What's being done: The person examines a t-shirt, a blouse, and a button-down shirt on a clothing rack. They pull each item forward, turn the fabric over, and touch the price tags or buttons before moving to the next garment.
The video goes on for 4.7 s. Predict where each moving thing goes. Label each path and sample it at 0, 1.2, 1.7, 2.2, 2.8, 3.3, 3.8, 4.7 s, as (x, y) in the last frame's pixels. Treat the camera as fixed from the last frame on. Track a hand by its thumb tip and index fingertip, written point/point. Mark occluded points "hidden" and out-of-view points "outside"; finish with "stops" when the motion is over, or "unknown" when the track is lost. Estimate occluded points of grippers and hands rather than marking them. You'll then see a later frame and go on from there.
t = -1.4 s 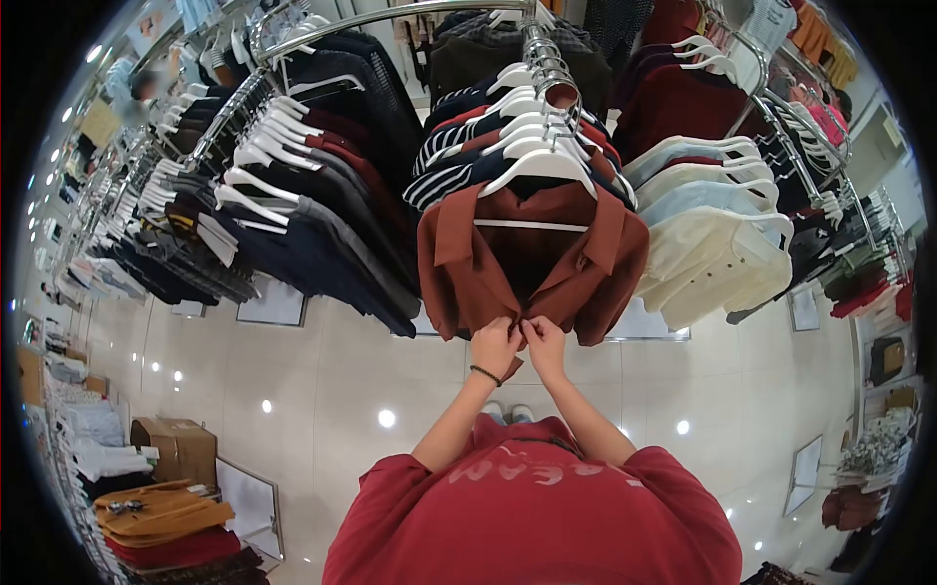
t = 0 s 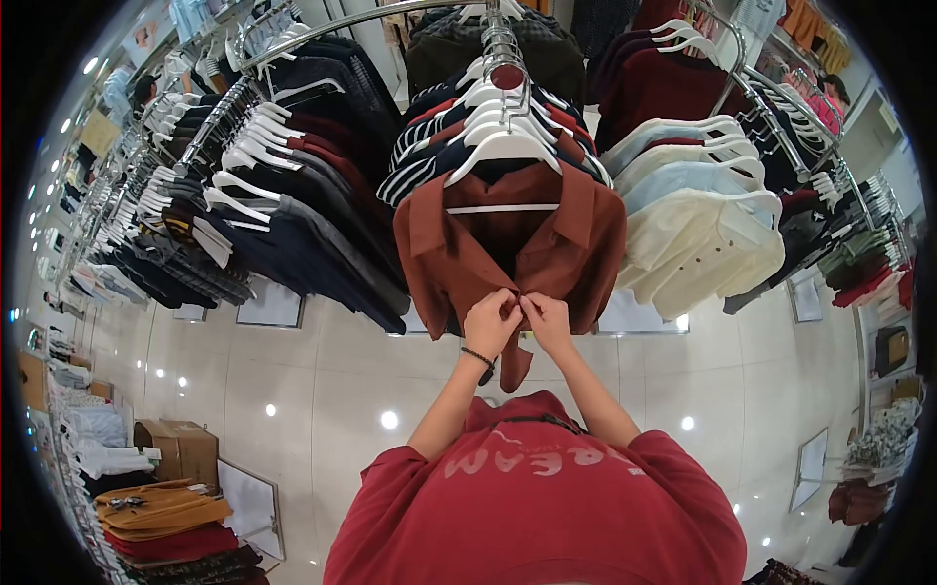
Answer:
left hand: (520, 307)/(512, 303) (511, 288)/(501, 295) (513, 291)/(500, 303) (489, 295)/(490, 295) (475, 271)/(472, 270) (488, 278)/(485, 274) (479, 292)/(475, 293) (507, 281)/(503, 280)
right hand: (524, 299)/(525, 299) (523, 294)/(525, 296) (531, 297)/(529, 303) (559, 285)/(556, 292) (532, 321)/(538, 322) (535, 276)/(539, 267) (529, 233)/(538, 242) (519, 270)/(523, 270)

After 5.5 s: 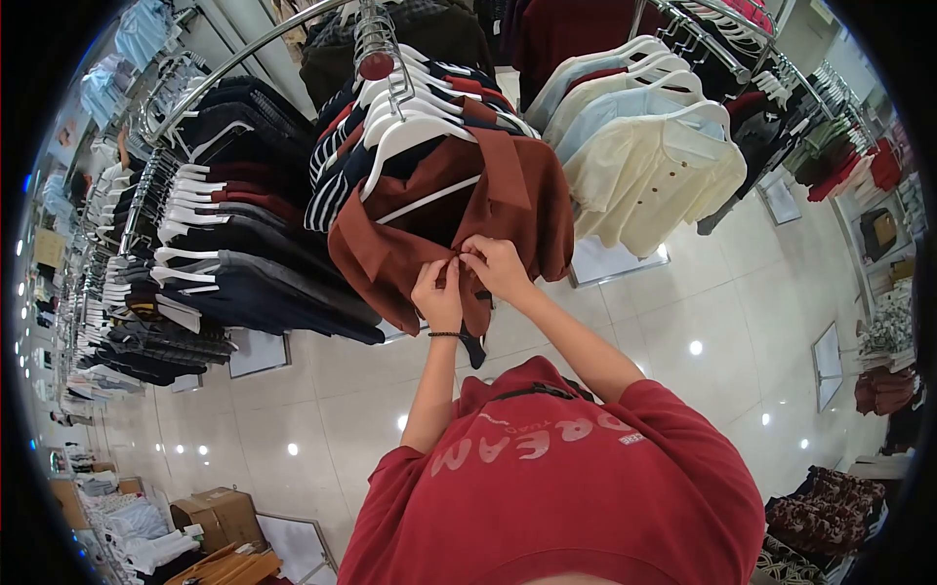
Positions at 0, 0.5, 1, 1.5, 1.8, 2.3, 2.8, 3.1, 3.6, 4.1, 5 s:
left hand: (455, 261)/(449, 262) (450, 260)/(446, 262) (450, 256)/(448, 251) (451, 248)/(448, 247) (453, 241)/(446, 240) (454, 246)/(448, 245) (447, 249)/(450, 247) (448, 260)/(448, 250) (451, 263)/(448, 255) (468, 287)/(448, 269) (466, 298)/(462, 291)
right hand: (465, 257)/(468, 252) (463, 250)/(463, 252) (466, 244)/(467, 246) (465, 241)/(464, 241) (459, 241)/(461, 237) (460, 236)/(459, 242) (469, 239)/(465, 242) (473, 280)/(475, 263) (473, 273)/(474, 265) (485, 273)/(484, 272) (495, 275)/(488, 271)

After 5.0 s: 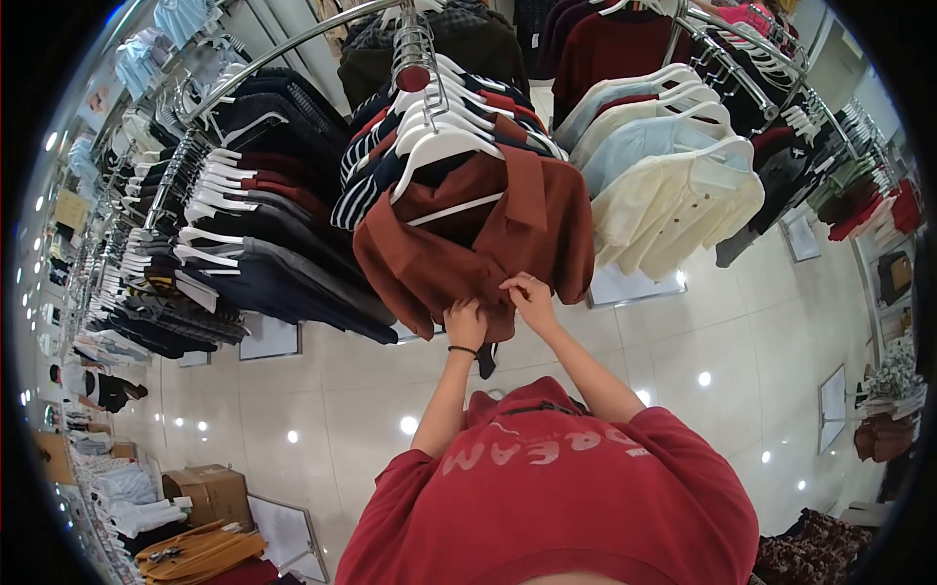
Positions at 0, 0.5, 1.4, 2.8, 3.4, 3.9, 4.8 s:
left hand: (481, 309)/(478, 302) (502, 304)/(478, 291) (487, 305)/(467, 296) (475, 306)/(471, 301) (478, 309)/(473, 298) (471, 298)/(473, 295) (471, 282)/(473, 282)
right hand: (512, 290)/(505, 285) (506, 297)/(506, 292) (506, 300)/(512, 289) (485, 301)/(492, 295) (486, 300)/(493, 297) (487, 293)/(493, 291) (486, 280)/(485, 283)

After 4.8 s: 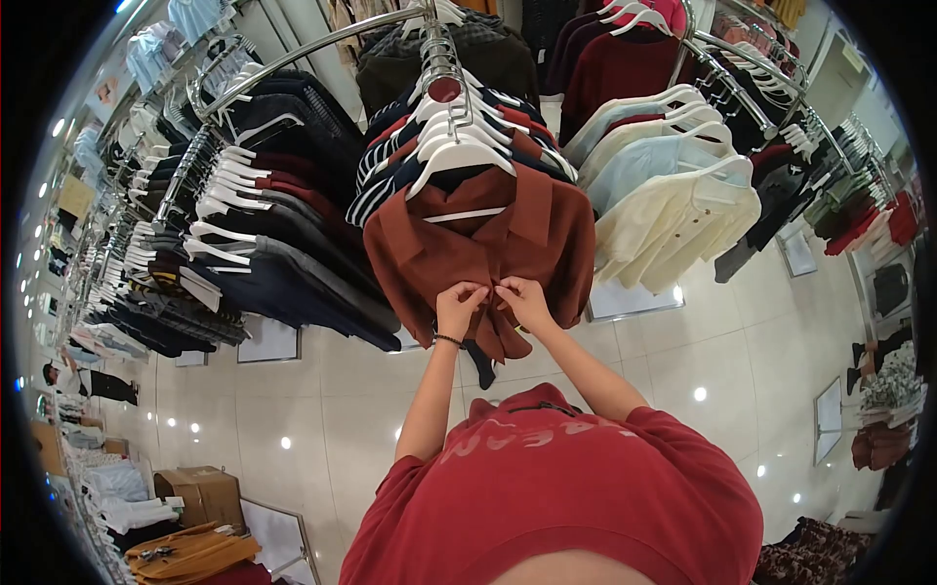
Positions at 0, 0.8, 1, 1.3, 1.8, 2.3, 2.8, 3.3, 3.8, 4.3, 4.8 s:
left hand: (483, 288)/(484, 288) (484, 307)/(485, 308) (484, 310)/(483, 309) (486, 311)/(480, 308) (483, 313)/(479, 311) (479, 307)/(474, 304) (476, 311)/(472, 307) (477, 310)/(473, 305) (472, 307)/(468, 305) (477, 304)/(481, 313) (487, 299)/(491, 309)
right hand: (497, 287)/(496, 290) (496, 302)/(499, 300) (497, 305)/(502, 303) (493, 307)/(500, 306) (488, 300)/(493, 303) (487, 292)/(488, 300) (482, 293)/(486, 312) (487, 294)/(489, 313) (482, 299)/(485, 317) (487, 299)/(494, 312) (493, 323)/(503, 307)

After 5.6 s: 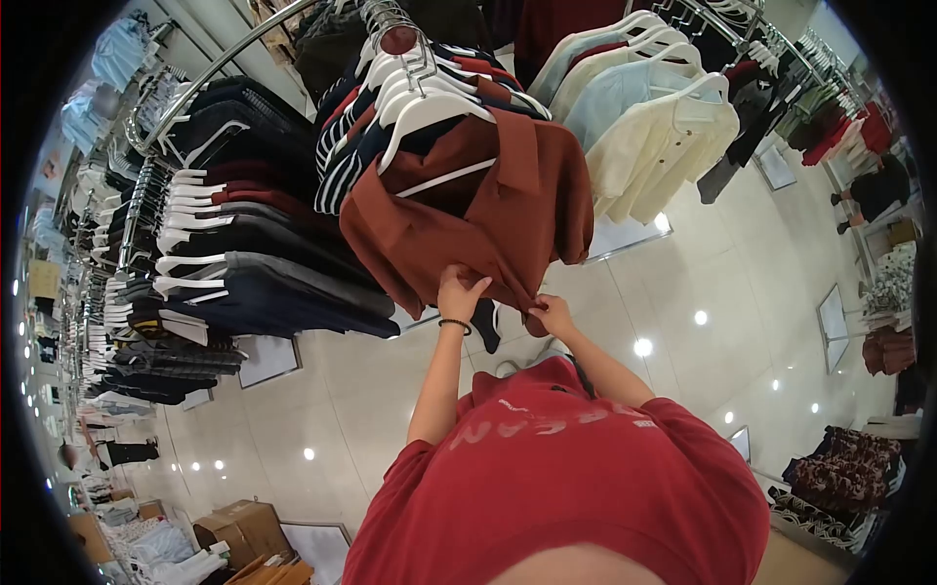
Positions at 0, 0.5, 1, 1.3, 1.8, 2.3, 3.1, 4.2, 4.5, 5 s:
left hand: (488, 280)/(463, 270) (489, 271)/(479, 268) (479, 278)/(458, 284) (481, 282)/(464, 294) (472, 274)/(459, 279) (483, 259)/(482, 262) (477, 263)/(477, 266) (365, 243)/(330, 242) (394, 253)/(386, 251) (362, 311)/(360, 312)
right hand: (530, 309)/(536, 303) (524, 314)/(534, 308) (512, 259)/(531, 251) (501, 256)/(510, 257) (508, 253)/(515, 253) (509, 268)/(514, 273) (510, 276)/(515, 278) (566, 181)/(589, 156) (553, 181)/(558, 168) (619, 238)/(624, 236)

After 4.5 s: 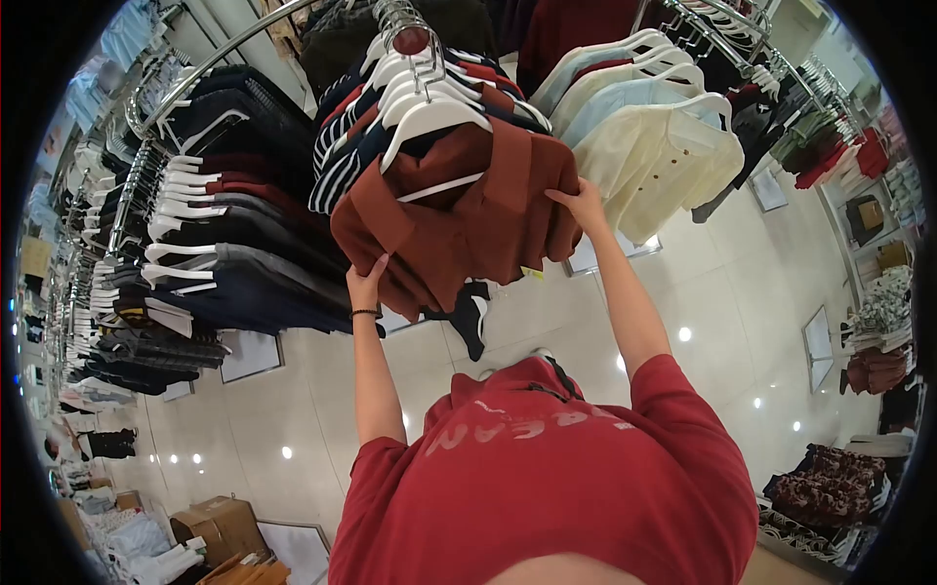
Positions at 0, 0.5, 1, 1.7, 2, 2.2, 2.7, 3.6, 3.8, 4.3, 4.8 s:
rust-brown button-down shirt: (455, 221) (455, 230) (455, 232) (450, 227) (459, 231) (475, 241) (509, 271) (517, 278) (518, 270) (521, 246) (498, 253)
left hand: (385, 256)/(378, 253) (349, 313)/(347, 313) (410, 380)/(400, 388) (491, 337)/(493, 332) (500, 333)/(514, 322) (549, 360)/(536, 335) (600, 369)/(567, 327) (538, 307)/(551, 292) (560, 303)/(557, 267) (563, 285)/(560, 263) (475, 319)/(522, 318)
right hand: (549, 193)/(555, 180) (610, 253)/(614, 251) (599, 325)/(604, 323) (500, 332)/(495, 331) (530, 348)/(515, 324) (550, 351)/(544, 320) (619, 383)/(588, 339) (612, 360)/(578, 297) (601, 360)/(590, 278) (594, 316)/(595, 291) (603, 291)/(583, 262)

